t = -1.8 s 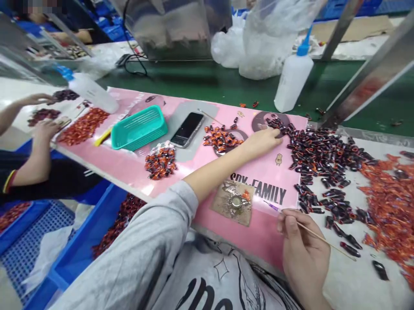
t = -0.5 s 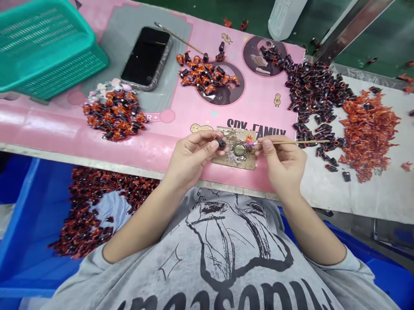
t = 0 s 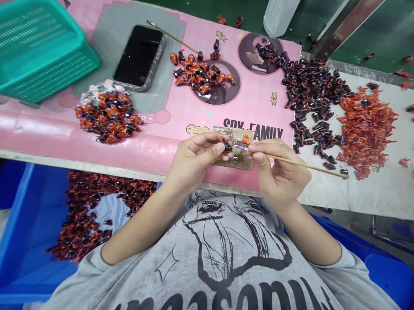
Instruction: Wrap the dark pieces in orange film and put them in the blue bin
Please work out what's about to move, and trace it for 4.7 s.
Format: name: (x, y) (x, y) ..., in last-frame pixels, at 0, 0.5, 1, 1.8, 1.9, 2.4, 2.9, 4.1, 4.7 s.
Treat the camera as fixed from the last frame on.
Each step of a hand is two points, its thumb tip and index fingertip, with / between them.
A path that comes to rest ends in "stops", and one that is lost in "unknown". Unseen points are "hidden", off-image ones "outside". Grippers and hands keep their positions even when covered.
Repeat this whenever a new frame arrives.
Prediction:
wooden applicator stick with purple tip: (290, 161) (298, 155) (292, 152) (381, 140) (399, 136) outside (346, 109) (265, 108) (278, 111)
small dark plastic piece: (227, 146) (231, 154) (233, 157) (234, 127) (239, 123) (248, 89) hidden hidden (249, 106)
small orange plastic piece: hidden hidden hidden hidden hidden hidden (278, 94) (239, 102) (257, 105)
left hand: (233, 145)/(227, 141) (238, 154)/(234, 143) (243, 156)/(237, 145) (236, 121)/(228, 120) (242, 115)/(234, 117) (258, 58)/(250, 89) unknown
right hand: (253, 151)/(245, 152) (268, 145)/(256, 150) (266, 143)/(256, 149) (388, 124)/(381, 125) (397, 118)/(389, 123) outside (280, 107)/(285, 64) (239, 109)/(224, 91) (240, 118)/(243, 105)

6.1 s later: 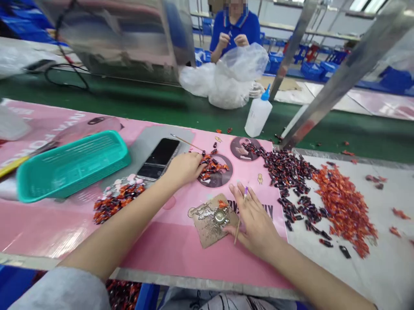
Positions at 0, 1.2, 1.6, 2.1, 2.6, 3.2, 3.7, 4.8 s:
wooden applicator stick with purple tip: (241, 214) (261, 203) (225, 193) (234, 195) (249, 192) (257, 200) (262, 201) hidden
small dark plastic piece: hidden hidden (179, 208) (185, 207) (207, 217) (216, 217) (223, 230) (209, 220)
left hand: (204, 164)/(200, 166) (210, 184)/(215, 176) (181, 207)/(180, 195) (187, 205)/(181, 197) (212, 216)/(206, 210) (219, 216)/(213, 209) (225, 228)/(220, 220) (210, 219)/(203, 212)
right hand: (221, 227)/(236, 188) (244, 194)/(242, 188) (212, 189)/(218, 202) (222, 201)/(224, 209) (233, 194)/(233, 201) (236, 203)/(232, 214) (246, 202)/(241, 213) unknown

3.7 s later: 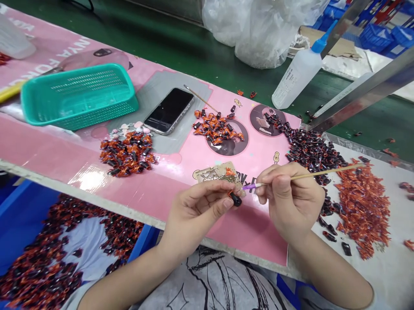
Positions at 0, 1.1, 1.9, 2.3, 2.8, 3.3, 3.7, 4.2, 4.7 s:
wooden applicator stick with purple tip: (301, 177) hidden (379, 200) (372, 168) hidden hidden hidden (334, 176) (347, 193)
small dark plastic piece: (235, 199) (220, 184) (252, 160) (279, 152) (268, 144) (277, 145) (280, 147) (276, 150) (289, 179)
small orange plastic piece: hidden hidden hidden (298, 147) (283, 147) (291, 148) (291, 149) (288, 151) (303, 178)
left hand: (239, 198)/(233, 188) (223, 184)/(215, 175) (261, 153)/(248, 156) (283, 153)/(279, 150) (288, 145)/(270, 147) (286, 151)/(275, 153) (281, 154)/(287, 139) (284, 147)/(282, 145) (298, 176)/(296, 177)

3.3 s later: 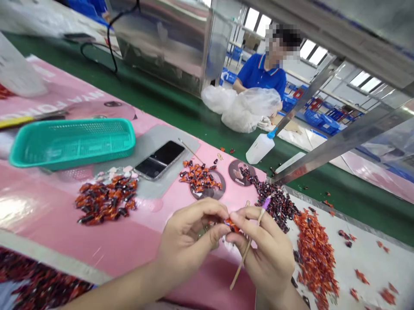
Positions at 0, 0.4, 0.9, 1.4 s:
wooden applicator stick with purple tip: (250, 241) (254, 245) (248, 244) (255, 252)
small dark plastic piece: (228, 223) (229, 224) (227, 226) (232, 244)
small orange plastic piece: (234, 226) (234, 225) (232, 227) (238, 244)
left hand: (231, 227)/(229, 225) (231, 226)/(232, 220) (231, 224)/(230, 223) (235, 242)/(233, 244)
right hand: (231, 237)/(226, 215) (235, 236)/(227, 215) (224, 239)/(224, 216) (229, 238)/(230, 237)

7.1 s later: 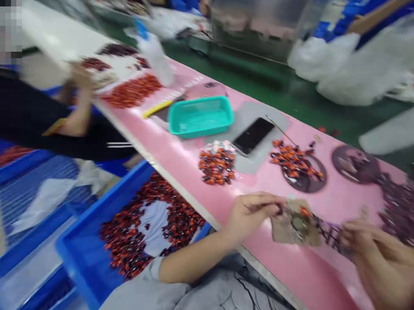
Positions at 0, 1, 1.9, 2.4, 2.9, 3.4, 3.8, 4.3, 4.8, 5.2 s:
wooden applicator stick with purple tip: (378, 261) (409, 280) outside (410, 277) outside hidden hidden hidden hidden (383, 189)
small dark plastic piece: (279, 210) (285, 232) (292, 240) (298, 249) (299, 249) (269, 203) (271, 195) (323, 212) (337, 178) (314, 172)
small orange plastic piece: hidden hidden hidden hidden hidden hidden hidden outside (343, 186) (324, 175)
left hand: (285, 209)/(286, 203) (308, 236)/(301, 226) (318, 244)/(316, 231) (324, 253)/(324, 239) (327, 254)/(326, 242) (298, 206)/(289, 198) (286, 195)/(282, 187) (354, 209)/(342, 200) (367, 154)/(348, 157) (338, 149)/(324, 154)
right hand: (349, 229)/(336, 230) (367, 253)/(341, 248) (375, 271)/(350, 265) (380, 259)/(351, 258) (395, 266)/(360, 261) unknown

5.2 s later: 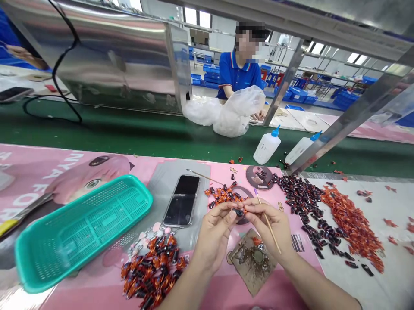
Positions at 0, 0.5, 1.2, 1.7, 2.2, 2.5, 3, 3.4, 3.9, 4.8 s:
wooden applicator stick with purple tip: (268, 222) (265, 235) (269, 246) (266, 245) (269, 253) (264, 252) (321, 249) (386, 258) (399, 280) (293, 256)
small dark plastic piece: (238, 212) (241, 221) (245, 243) (239, 242) (241, 240) (242, 241) (212, 216) (217, 222) (224, 229) (224, 229)
small orange plastic piece: (244, 209) (246, 220) (251, 244) (243, 243) (239, 236) (239, 238) (216, 213) (221, 219) (227, 226) (227, 226)
left hand: (237, 211)/(234, 207) (242, 226)/(236, 218) (249, 237)/(249, 236) (246, 234)/(242, 233) (250, 242)/(243, 233) (253, 249)/(242, 236) (236, 221)/(233, 217) (255, 208)/(257, 204) (295, 211)/(295, 213) (249, 287)/(239, 278)
right hand: (243, 214)/(244, 211) (241, 228)/(241, 220) (246, 245)/(246, 240) (243, 244)/(243, 237) (244, 248)/(245, 239) (245, 248)/(246, 252) (301, 240)/(298, 227) (363, 242)/(355, 231) (413, 278)/(363, 236) (277, 259)/(268, 258)

